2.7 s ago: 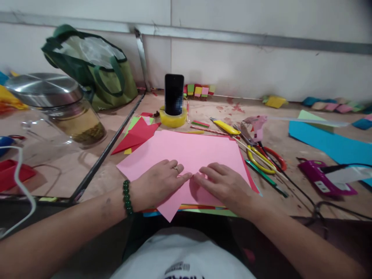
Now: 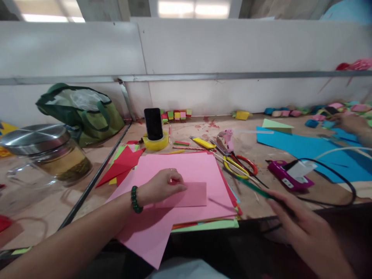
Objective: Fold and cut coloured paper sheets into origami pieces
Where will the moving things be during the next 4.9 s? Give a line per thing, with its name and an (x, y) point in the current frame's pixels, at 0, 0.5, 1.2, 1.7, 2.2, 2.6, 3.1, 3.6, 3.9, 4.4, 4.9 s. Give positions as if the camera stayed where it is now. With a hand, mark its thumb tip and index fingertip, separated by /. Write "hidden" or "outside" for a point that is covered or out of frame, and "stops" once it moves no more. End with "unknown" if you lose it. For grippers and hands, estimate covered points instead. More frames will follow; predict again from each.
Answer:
small pink paper piece: (185, 195) (190, 204) (189, 206) (190, 204) (189, 202) (189, 201) (188, 204) (189, 205) (189, 207) (190, 204) (190, 201)
green utility knife: (263, 194) (238, 218) (235, 226) (239, 222) (240, 203) (236, 200) (232, 205) (236, 222) (231, 223) (231, 223) (228, 215)
left hand: (186, 186)/(182, 189) (188, 193)/(192, 179) (190, 206)/(202, 191) (192, 209)/(195, 183) (190, 207)/(182, 188) (190, 207)/(182, 187) (191, 203)/(182, 200) (190, 205)/(199, 185) (187, 210)/(200, 192) unknown
right hand: (271, 201)/(262, 191) (247, 223)/(240, 214) (244, 231)/(239, 227) (257, 233)/(253, 225) (248, 209)/(244, 205) (245, 207)/(240, 202) (238, 210)/(233, 205) (243, 227)/(234, 220) (239, 227)/(230, 222) (240, 227)/(231, 221) (236, 217)/(229, 213)

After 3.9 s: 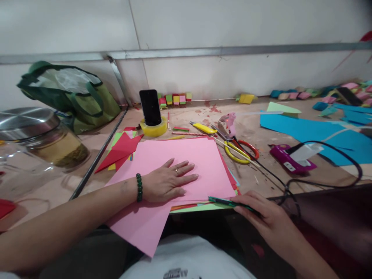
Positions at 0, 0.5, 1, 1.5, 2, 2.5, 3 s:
small pink paper piece: (189, 190) (190, 187) (190, 184) (192, 179) (192, 180) (193, 180) (190, 174)
green utility knife: (231, 204) (232, 204) (229, 197) (230, 188) (225, 192) (222, 192) (237, 186)
right hand: (239, 208)/(230, 203) (239, 208)/(230, 202) (236, 199)/(229, 195) (237, 190)/(230, 187) (233, 192)/(227, 191) (234, 193)/(227, 190) (248, 191)/(241, 185)

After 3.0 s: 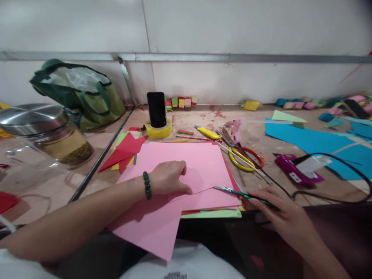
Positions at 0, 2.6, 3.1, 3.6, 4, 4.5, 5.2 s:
small pink paper piece: (193, 180) hidden hidden (189, 184) (189, 184) (193, 188) (194, 188)
green utility knife: (241, 195) (245, 162) (242, 164) (244, 169) (241, 183) (233, 196) (225, 198)
right hand: (253, 201)/(245, 194) (251, 171)/(245, 169) (250, 170)/(244, 168) (250, 174)/(246, 171) (240, 183)/(235, 179) (236, 198)/(229, 194) (232, 198)/(224, 195)

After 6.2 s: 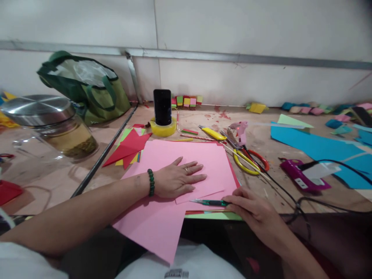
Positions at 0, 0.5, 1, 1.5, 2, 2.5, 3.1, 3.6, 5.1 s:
green utility knife: (219, 203) (225, 205) (250, 186) (250, 183) (250, 183) (253, 185) (243, 179) (219, 199) (203, 214)
right hand: (231, 205)/(221, 202) (244, 208)/(236, 203) (263, 194)/(256, 186) (258, 191)/(252, 185) (256, 191)/(249, 186) (257, 192)/(249, 187) (244, 181)/(239, 176) (229, 200)/(220, 195) (223, 209)/(213, 207)

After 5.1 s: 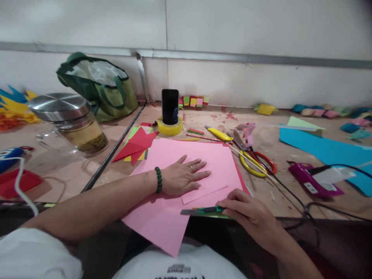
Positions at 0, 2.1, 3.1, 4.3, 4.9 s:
small pink paper piece: (203, 186) (216, 154) stops
green utility knife: (209, 210) (267, 187) stops
large pink paper sheet: (161, 208) (161, 208) (188, 183) (190, 186) (189, 187)
left hand: (202, 187)/(212, 174) (162, 239)/(179, 190) (178, 207)/(181, 214) (183, 178)/(175, 180) (183, 177)/(176, 179)
right hand: (228, 208)/(218, 206) (230, 201)/(223, 184) (221, 201)/(212, 202) (195, 181)/(202, 173) (192, 179)/(198, 174)

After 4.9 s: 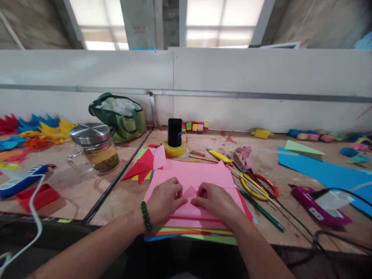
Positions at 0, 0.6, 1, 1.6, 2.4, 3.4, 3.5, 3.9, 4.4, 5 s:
large pink paper sheet: (191, 208) (189, 206) (188, 206) (188, 205) (187, 205) (185, 204) (185, 206) (188, 193) (195, 200) (194, 202)
left hand: (185, 198)/(179, 199) (186, 196)/(182, 169) (188, 191)/(184, 185) (186, 191)/(181, 190) (187, 192)/(178, 192) (189, 186)/(194, 176) (189, 186)/(192, 184) (184, 171)/(182, 177) (186, 178)/(179, 185) (180, 183)/(177, 190)
right hand: (194, 199)/(200, 195) (193, 200)/(199, 192) (195, 194)/(203, 200) (194, 195)/(203, 204) (195, 197)/(206, 206) (193, 192)/(198, 201) (191, 192)/(194, 199) (242, 177)/(230, 156) (229, 179)/(222, 172) (228, 174)/(227, 172)

